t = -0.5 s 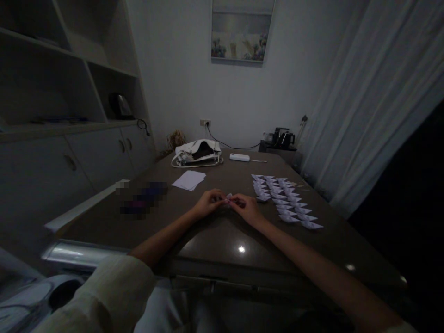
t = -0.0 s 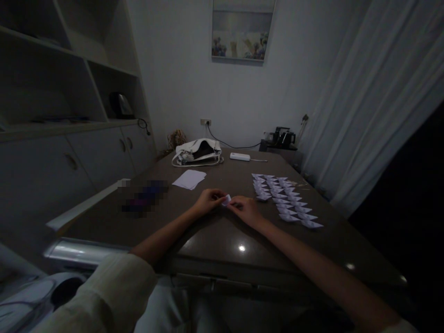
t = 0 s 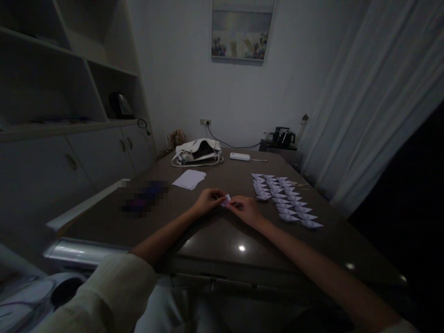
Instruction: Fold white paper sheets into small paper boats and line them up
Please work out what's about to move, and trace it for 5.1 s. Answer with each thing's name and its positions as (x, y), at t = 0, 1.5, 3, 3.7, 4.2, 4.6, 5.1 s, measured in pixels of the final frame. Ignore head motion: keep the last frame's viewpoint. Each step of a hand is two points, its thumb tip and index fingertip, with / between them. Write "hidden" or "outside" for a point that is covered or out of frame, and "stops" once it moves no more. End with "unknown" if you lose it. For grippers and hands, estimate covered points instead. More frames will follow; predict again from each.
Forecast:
right hand: (228, 205)/(227, 206) (228, 204)/(227, 204) (231, 201)/(231, 202) stops

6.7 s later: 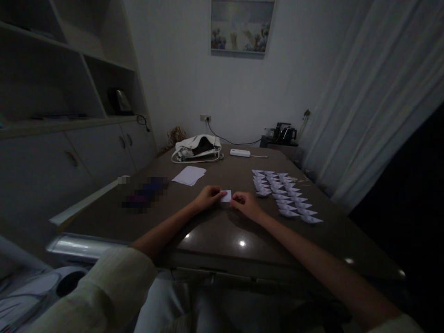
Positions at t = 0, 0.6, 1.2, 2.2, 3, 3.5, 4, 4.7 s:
left hand: (227, 193)/(221, 200) (228, 198)/(224, 205) (227, 194)/(224, 202) (227, 195)/(227, 192) (226, 191)/(226, 194) (226, 192)/(226, 194) (228, 197)/(227, 198) (227, 195)/(226, 198)
right hand: (230, 200)/(231, 204) (230, 198)/(233, 205) (228, 200)/(233, 207) (235, 195)/(233, 189) (234, 192)/(233, 192) stops

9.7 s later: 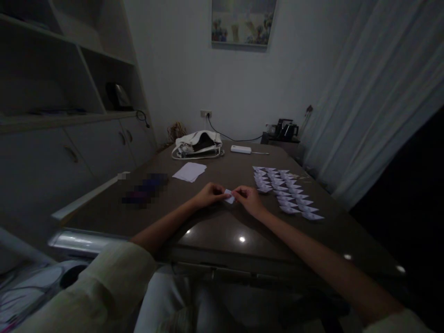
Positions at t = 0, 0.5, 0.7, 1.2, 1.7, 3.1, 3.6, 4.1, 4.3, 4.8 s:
left hand: (230, 196)/(226, 200) (229, 193)/(225, 200) (228, 193)/(225, 198) (230, 196)/(235, 189) (227, 192)/(232, 189) (230, 195)/(232, 194) (229, 193)/(229, 194) stops
right hand: (231, 192)/(232, 196) (234, 189)/(235, 196) (234, 189)/(234, 195) (234, 190)/(236, 187) (235, 191)/(231, 189) (233, 195)/(230, 194) (234, 191)/(232, 191) stops

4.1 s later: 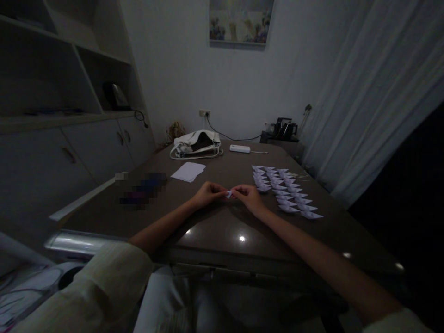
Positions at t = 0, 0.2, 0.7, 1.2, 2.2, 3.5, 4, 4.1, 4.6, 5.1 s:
right hand: (232, 191)/(231, 192) (231, 192)/(230, 193) (234, 189)/(233, 192) (234, 190)/(233, 191) (230, 193)/(231, 197) (227, 199)/(229, 202) (228, 194)/(229, 198) stops

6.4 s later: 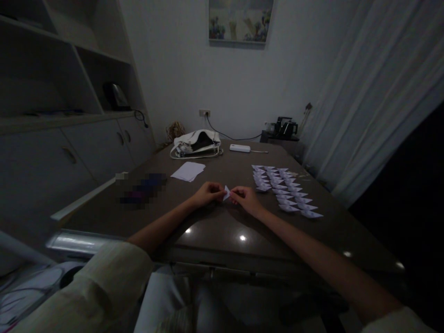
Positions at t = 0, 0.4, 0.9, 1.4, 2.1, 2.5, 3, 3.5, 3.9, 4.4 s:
left hand: (228, 193)/(222, 198) (229, 195)/(224, 202) (227, 191)/(231, 187) (230, 195)/(231, 192) (230, 194)/(231, 192) (229, 192)/(231, 191) (228, 192)/(230, 189) (228, 196)/(227, 190) (229, 195)/(227, 189) (229, 194)/(227, 197)
right hand: (228, 193)/(229, 197) (231, 191)/(232, 195) (230, 191)/(230, 197) (228, 193)/(231, 193) (230, 193)/(232, 191) (230, 192)/(232, 189) (231, 192)/(228, 190) (231, 192)/(229, 189) (227, 196)/(231, 202) (228, 197)/(232, 202)

